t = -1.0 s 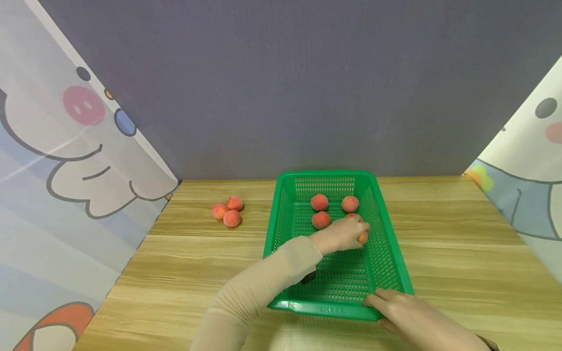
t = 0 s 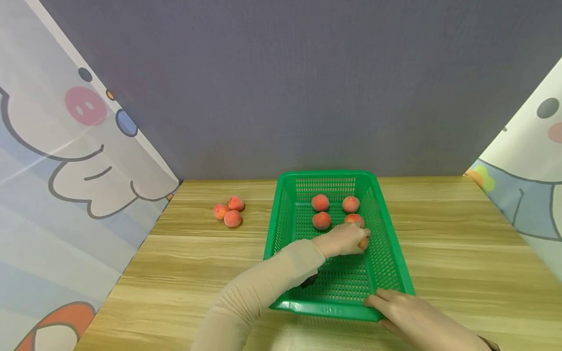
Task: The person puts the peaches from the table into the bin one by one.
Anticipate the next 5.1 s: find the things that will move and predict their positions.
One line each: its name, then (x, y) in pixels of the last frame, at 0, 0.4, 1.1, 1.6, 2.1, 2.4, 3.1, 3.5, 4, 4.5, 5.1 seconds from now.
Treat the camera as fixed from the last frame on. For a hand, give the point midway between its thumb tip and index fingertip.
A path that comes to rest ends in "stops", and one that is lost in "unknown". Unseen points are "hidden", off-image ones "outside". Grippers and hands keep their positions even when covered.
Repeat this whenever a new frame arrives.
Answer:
left hand: (369, 252) (367, 254) (367, 256) (371, 253) (374, 252) (376, 249) (375, 244) (355, 242) (335, 229) (313, 218) (276, 212)

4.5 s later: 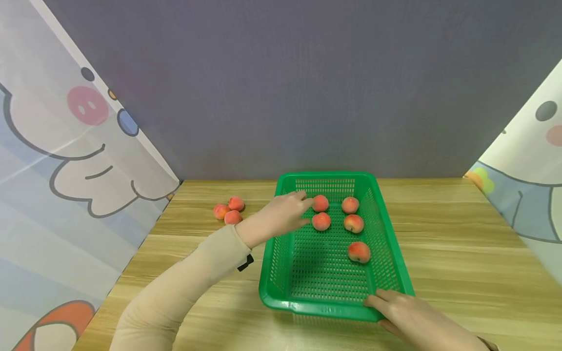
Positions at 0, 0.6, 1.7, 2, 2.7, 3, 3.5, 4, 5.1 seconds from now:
left hand: (313, 218) (276, 211) (241, 211) (237, 213) (235, 214) (235, 216) (237, 217) (240, 219) (245, 214)

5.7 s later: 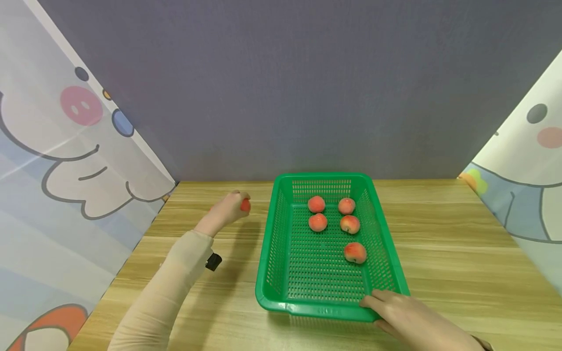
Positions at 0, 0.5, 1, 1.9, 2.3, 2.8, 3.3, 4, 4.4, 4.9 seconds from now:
peach: (243, 205) (254, 200) (270, 196) (313, 208) (322, 220) (324, 233) (325, 239) (324, 243) stops
left hand: (246, 207) (257, 201) (274, 198) (319, 214) (327, 226) (329, 239) (327, 244) (331, 250) stops

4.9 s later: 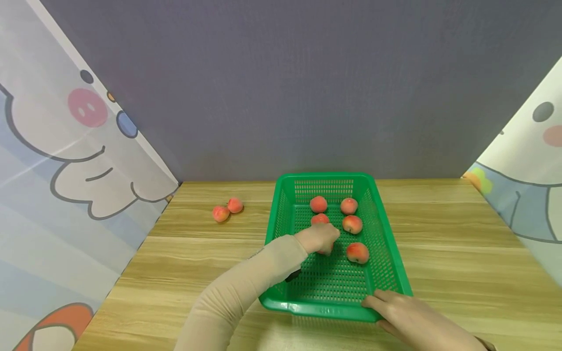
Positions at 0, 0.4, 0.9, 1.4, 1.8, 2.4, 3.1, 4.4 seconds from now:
left hand: (330, 251) (331, 252) (331, 252) (328, 248) (325, 239) (306, 223) (265, 209) (225, 209)

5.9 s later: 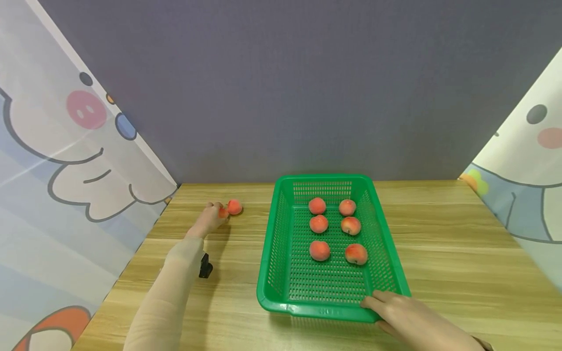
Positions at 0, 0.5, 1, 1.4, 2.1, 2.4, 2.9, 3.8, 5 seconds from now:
peach: (220, 214) (219, 215) (219, 214) (219, 210) (237, 202) (245, 200) (263, 199) (300, 201) (350, 232)
left hand: (220, 214) (221, 216) (220, 217) (220, 213) (240, 203) (248, 202) (267, 202) (305, 204) (357, 239)

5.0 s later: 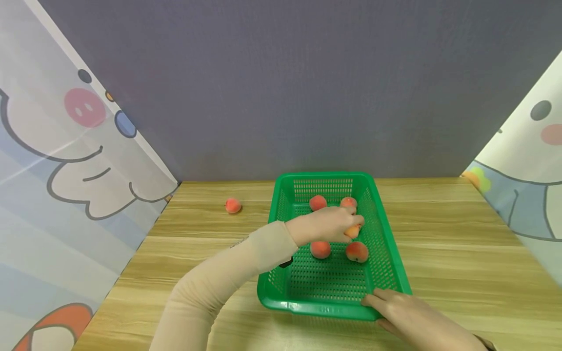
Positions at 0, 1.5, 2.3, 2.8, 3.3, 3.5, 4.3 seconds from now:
peach: (351, 230) (368, 274) (367, 279) (364, 280) stops
left hand: (358, 238) (376, 288) (373, 294) stops

